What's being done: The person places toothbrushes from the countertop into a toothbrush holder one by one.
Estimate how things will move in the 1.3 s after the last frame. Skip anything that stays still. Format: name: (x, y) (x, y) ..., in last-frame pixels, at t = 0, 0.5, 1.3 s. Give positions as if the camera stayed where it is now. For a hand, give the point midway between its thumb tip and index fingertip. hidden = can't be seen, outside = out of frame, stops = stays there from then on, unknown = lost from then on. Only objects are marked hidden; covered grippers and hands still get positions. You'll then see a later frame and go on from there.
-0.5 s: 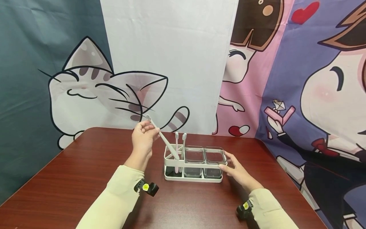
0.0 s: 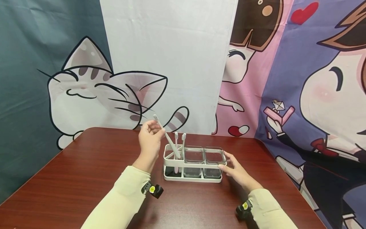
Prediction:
white toothbrush: (168, 137) (173, 140) (176, 150)
left hand: (161, 126) (168, 131) (173, 139)

